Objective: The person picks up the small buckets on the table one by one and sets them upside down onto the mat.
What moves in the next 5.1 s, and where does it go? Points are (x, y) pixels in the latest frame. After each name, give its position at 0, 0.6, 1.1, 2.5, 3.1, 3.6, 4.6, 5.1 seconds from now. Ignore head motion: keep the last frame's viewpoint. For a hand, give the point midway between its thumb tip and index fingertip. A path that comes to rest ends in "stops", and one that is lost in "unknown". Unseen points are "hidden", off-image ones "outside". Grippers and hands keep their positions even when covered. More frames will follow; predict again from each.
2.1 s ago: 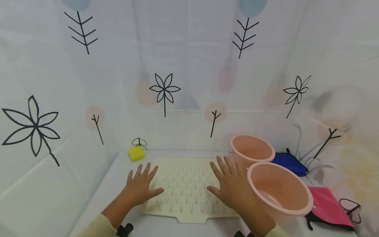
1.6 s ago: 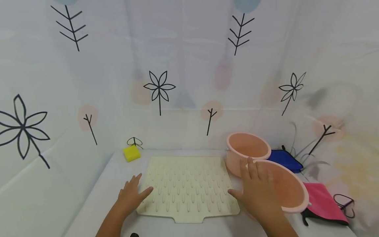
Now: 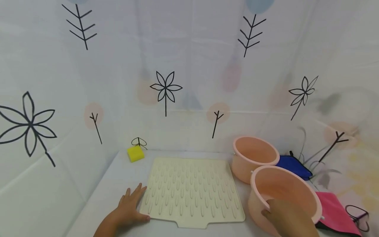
small pink plastic bucket: (282, 197) (283, 201) hidden (219, 179) (203, 177) (202, 179) (203, 181) (202, 182)
right hand: (270, 223) (280, 212) unknown

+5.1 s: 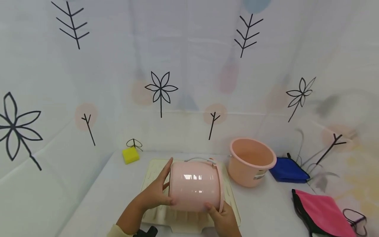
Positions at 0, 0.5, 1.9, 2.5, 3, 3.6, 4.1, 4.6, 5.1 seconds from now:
small pink plastic bucket: (197, 186) (196, 187) (184, 180) (173, 173) (161, 170) (148, 170) (146, 170) (141, 153) (153, 162)
left hand: (180, 178) (183, 183) (172, 174) (162, 167) (151, 165) (139, 165) (140, 161) (138, 142) (157, 153)
right hand: (211, 202) (211, 203) (230, 213) (235, 216) stops

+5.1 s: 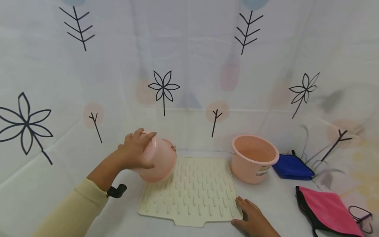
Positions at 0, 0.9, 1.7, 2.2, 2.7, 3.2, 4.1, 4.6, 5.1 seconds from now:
small pink plastic bucket: (156, 159) (167, 175) stops
left hand: (160, 149) (182, 164) (190, 164) (189, 160) (189, 159) (172, 157) (147, 185) (153, 199) (155, 204)

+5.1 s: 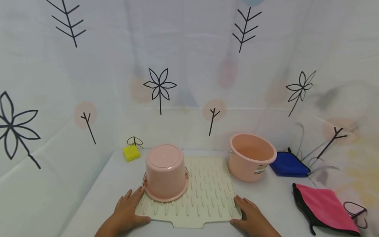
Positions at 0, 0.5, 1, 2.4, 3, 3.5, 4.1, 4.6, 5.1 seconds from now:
small pink plastic bucket: (251, 157) (251, 157) (251, 157) (251, 157) (251, 157) (248, 156) (249, 157) (249, 160) (238, 160)

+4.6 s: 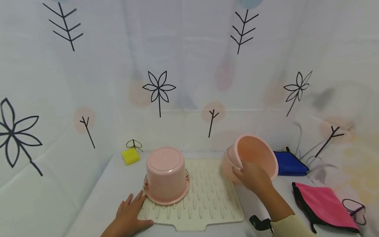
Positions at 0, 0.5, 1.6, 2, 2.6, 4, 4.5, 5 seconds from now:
small pink plastic bucket: (249, 160) (238, 161) (232, 174) (232, 180) (230, 180) (230, 180) (227, 183) (226, 186)
left hand: (155, 209) (155, 209) (155, 209) (154, 208) (147, 190) (206, 178) (210, 181) (212, 187)
right hand: (243, 173) (245, 173) (252, 187) (254, 188) (251, 189) (252, 189) (250, 192) (249, 192)

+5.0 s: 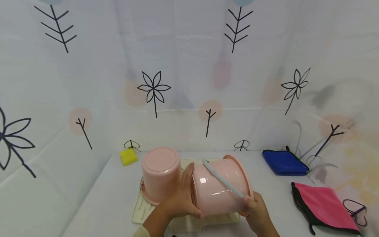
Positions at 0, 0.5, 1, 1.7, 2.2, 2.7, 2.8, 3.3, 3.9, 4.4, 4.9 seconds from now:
small pink plastic bucket: (221, 187) (220, 187) (220, 180) (214, 171) (213, 162) (209, 156) (209, 156) (206, 149) (206, 164) (209, 170) (210, 169)
left hand: (206, 188) (208, 191) (207, 187) (201, 173) (201, 161) (201, 152) (202, 151) (204, 139) (217, 153) (225, 159) (227, 157)

